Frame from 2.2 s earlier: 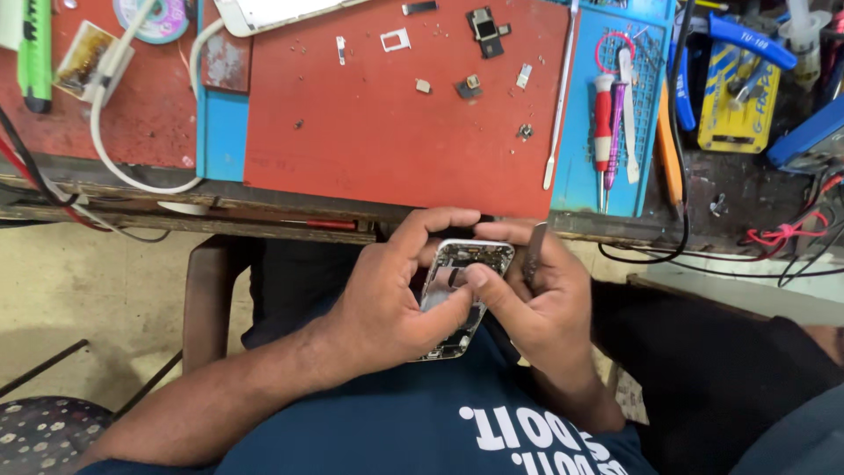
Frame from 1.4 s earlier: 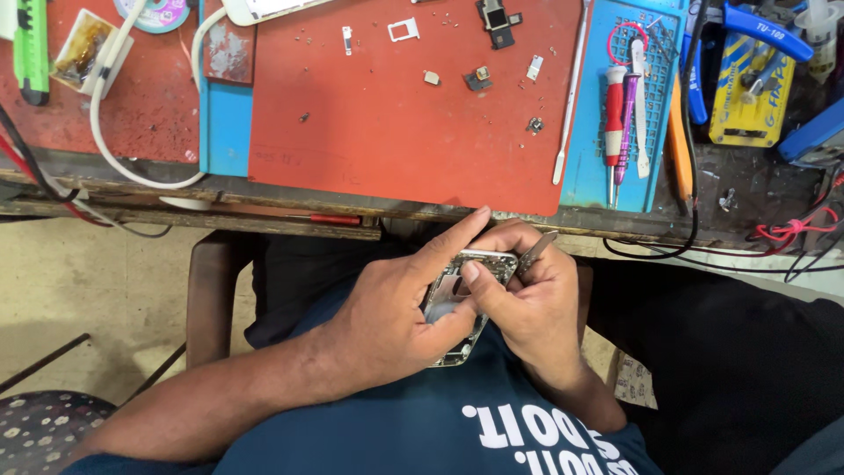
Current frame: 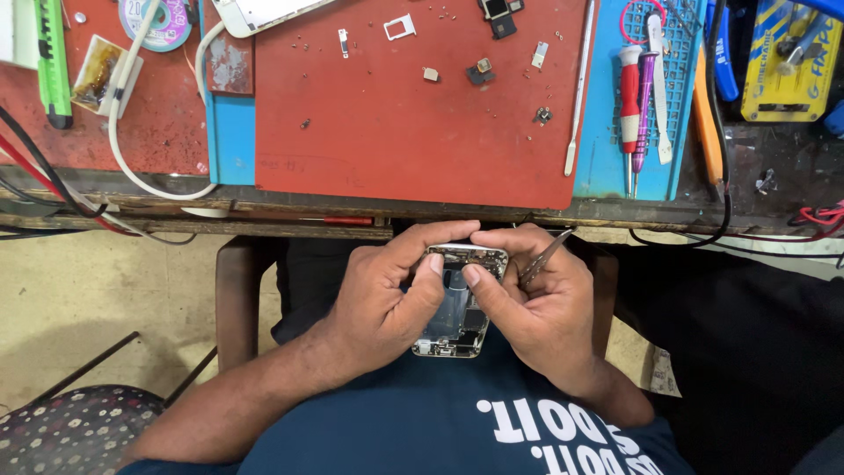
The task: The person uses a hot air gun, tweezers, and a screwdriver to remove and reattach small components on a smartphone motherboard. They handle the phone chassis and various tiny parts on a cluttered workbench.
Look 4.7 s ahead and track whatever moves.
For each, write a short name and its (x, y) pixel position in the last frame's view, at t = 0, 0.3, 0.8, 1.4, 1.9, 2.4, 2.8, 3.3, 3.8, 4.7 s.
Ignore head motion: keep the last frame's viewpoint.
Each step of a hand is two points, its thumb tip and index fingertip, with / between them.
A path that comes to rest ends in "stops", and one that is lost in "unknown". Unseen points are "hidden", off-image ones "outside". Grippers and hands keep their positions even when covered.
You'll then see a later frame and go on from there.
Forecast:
open smartphone chassis: (456, 301) (456, 299) (456, 297) (445, 313) (438, 313) (437, 311) (445, 297) (458, 292) (459, 293) (399, 165)
metal tweezers: (545, 256) (536, 254) (567, 255) (558, 279) (533, 296) (535, 301) (635, 253) (543, 263) (530, 253) (694, 97)
left hand: (438, 263)/(470, 228) (437, 252)/(477, 226) (441, 244)/(470, 238) (433, 268)/(468, 216) (430, 267)/(461, 212) (433, 257)/(462, 223) (425, 256)/(456, 220) (435, 274)/(464, 218) (447, 271)/(470, 214) (441, 106)/(460, 81)
right hand: (473, 276)/(477, 243) (475, 274)/(482, 239) (523, 260)/(515, 242) (495, 267)/(527, 263) (471, 276)/(495, 278) (470, 279)/(502, 280) (551, 251)/(562, 220) (461, 274)/(485, 242) (464, 263)/(483, 236) (692, 115)/(719, 98)

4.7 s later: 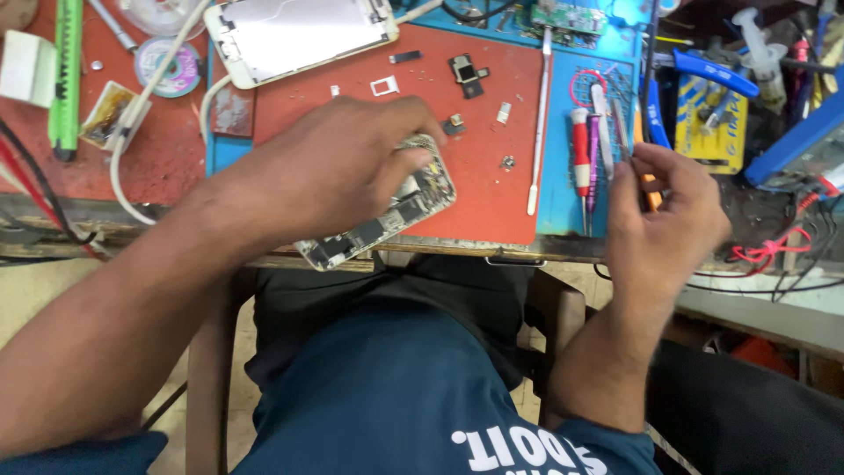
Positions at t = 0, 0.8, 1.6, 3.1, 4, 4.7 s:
metal tweezers: (625, 148) hidden (636, 184) (605, 160) stops
left hand: (413, 159)/(429, 137) (337, 285)/(296, 167) (383, 271)/(352, 149) (388, 267)/(387, 172) (256, 183)/(217, 156) (345, 103)/(356, 76)
right hand: (624, 163)/(643, 149) (531, 286)/(520, 274) (616, 211)/(623, 183) (572, 191)/(583, 186) (672, 177)/(678, 177) (618, 195)/(628, 193)

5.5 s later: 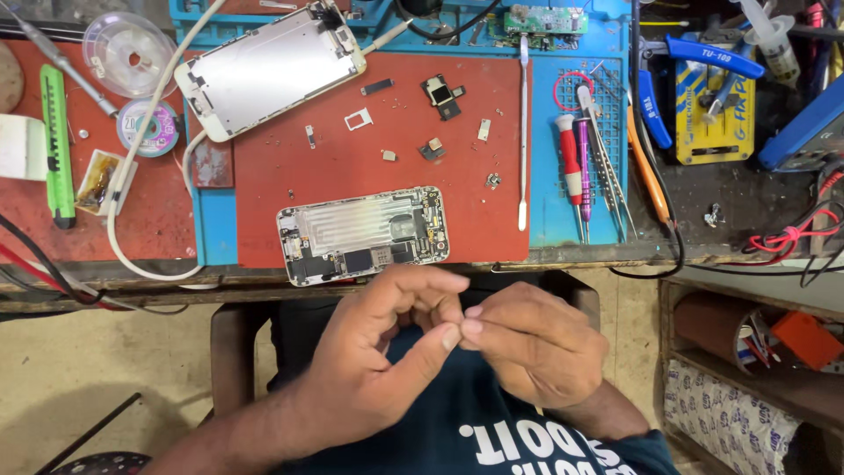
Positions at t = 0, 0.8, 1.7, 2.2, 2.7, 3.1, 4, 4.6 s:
left hand: (453, 338)/(460, 289) (401, 273)/(381, 184) (395, 274)/(384, 207) (391, 269)/(403, 240) (387, 266)/(415, 240) (390, 264)/(418, 241) (390, 262)/(409, 231) (374, 261)/(407, 235)
right hand: (470, 333)/(471, 323) (474, 222)/(477, 207) (474, 223)/(487, 205) (475, 219)/(480, 202) (468, 221)/(490, 208) (468, 237)/(465, 222) (483, 221)/(496, 204) (460, 230)/(486, 198)

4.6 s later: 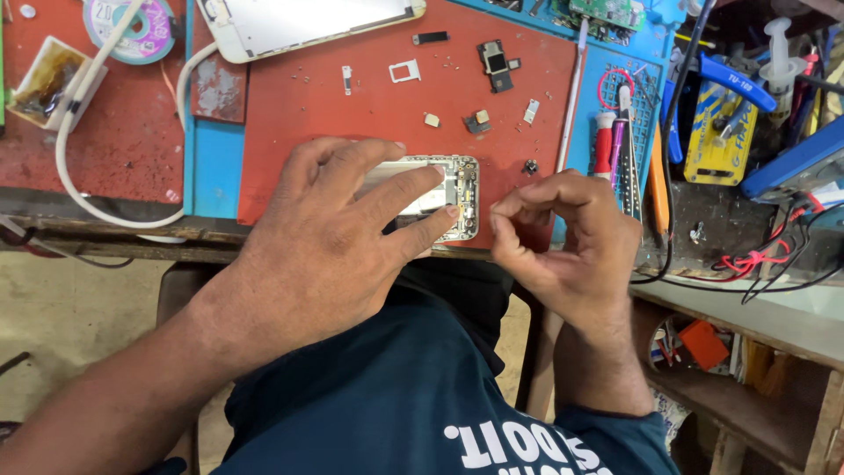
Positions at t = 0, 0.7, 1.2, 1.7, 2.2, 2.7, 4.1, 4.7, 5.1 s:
long double-ended metal spudger: (570, 115) (570, 115) (570, 115) (570, 115) (570, 115) (570, 115) (571, 129) (682, 305) (626, 254)
left hand: (402, 240)/(444, 216) (400, 246)/(439, 217) (403, 242)/(439, 214) (419, 259)/(450, 216) (425, 244)/(451, 208) (414, 243)/(436, 207) (435, 255)/(470, 217) (422, 252)/(451, 213) (421, 248)/(443, 211)
right hand: (490, 217)/(531, 187) (472, 219)/(483, 200) (482, 215)/(505, 184) (799, 131)/(806, 119) unknown

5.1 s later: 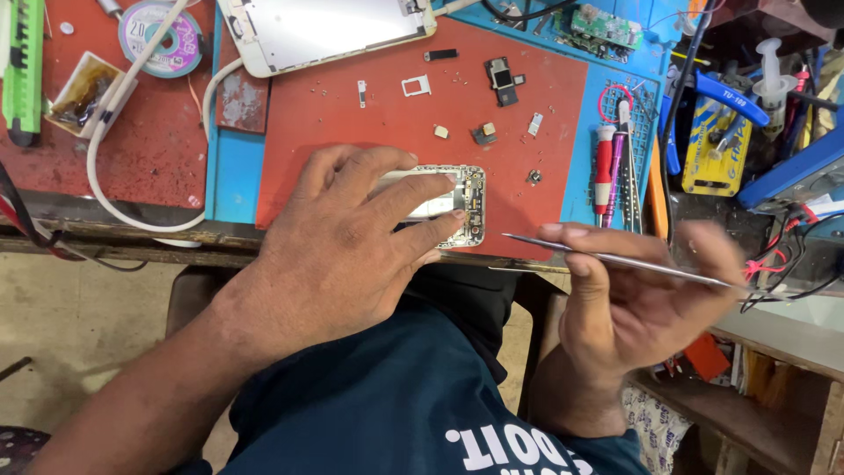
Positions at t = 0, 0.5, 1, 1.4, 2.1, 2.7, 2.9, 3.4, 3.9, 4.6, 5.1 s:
long double-ended metal spudger: (633, 264) (700, 310) (652, 270) (660, 258) (607, 256) (604, 248) (608, 237) (605, 234) (604, 235) (594, 225) (585, 215)
left hand: (434, 254)/(456, 220) (432, 251)/(455, 219) (428, 249)/(453, 221) (428, 251)/(451, 221) (426, 246)/(449, 221) (427, 247)/(449, 221) (425, 248)/(450, 220) (424, 248)/(451, 221) (425, 249)/(449, 222) (428, 246)/(450, 219) (422, 239)/(454, 206)
right hand: (589, 247)/(702, 243) (677, 342)/(684, 268) (577, 247)/(750, 272) (588, 229)/(753, 227) (554, 224)/(729, 271) (542, 219)/(703, 249) (535, 216)/(673, 199) (559, 218)/(743, 259) (562, 221)/(735, 262) (540, 209)/(706, 236) (525, 203)/(681, 212)

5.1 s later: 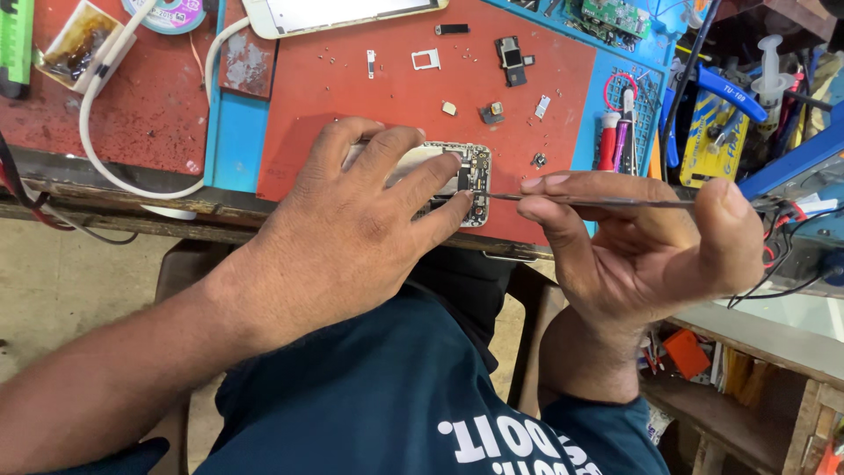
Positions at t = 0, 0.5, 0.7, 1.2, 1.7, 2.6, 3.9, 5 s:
long double-ended metal spudger: (600, 202) (608, 187) (611, 183) (625, 183) (623, 184) (609, 207) (605, 211) (609, 218)
left hand: (425, 225)/(459, 192) (430, 222)/(466, 180) (425, 224)/(467, 183) (427, 222)/(469, 190) (465, 241)/(471, 189) (475, 238)/(478, 187) stops
right hand: (533, 191)/(703, 199) (534, 183)/(724, 177) (535, 182)/(730, 172) (576, 177)/(758, 178) (577, 179)/(756, 180) (558, 193)/(726, 205) (565, 204)/(713, 198) (603, 200)/(686, 194)

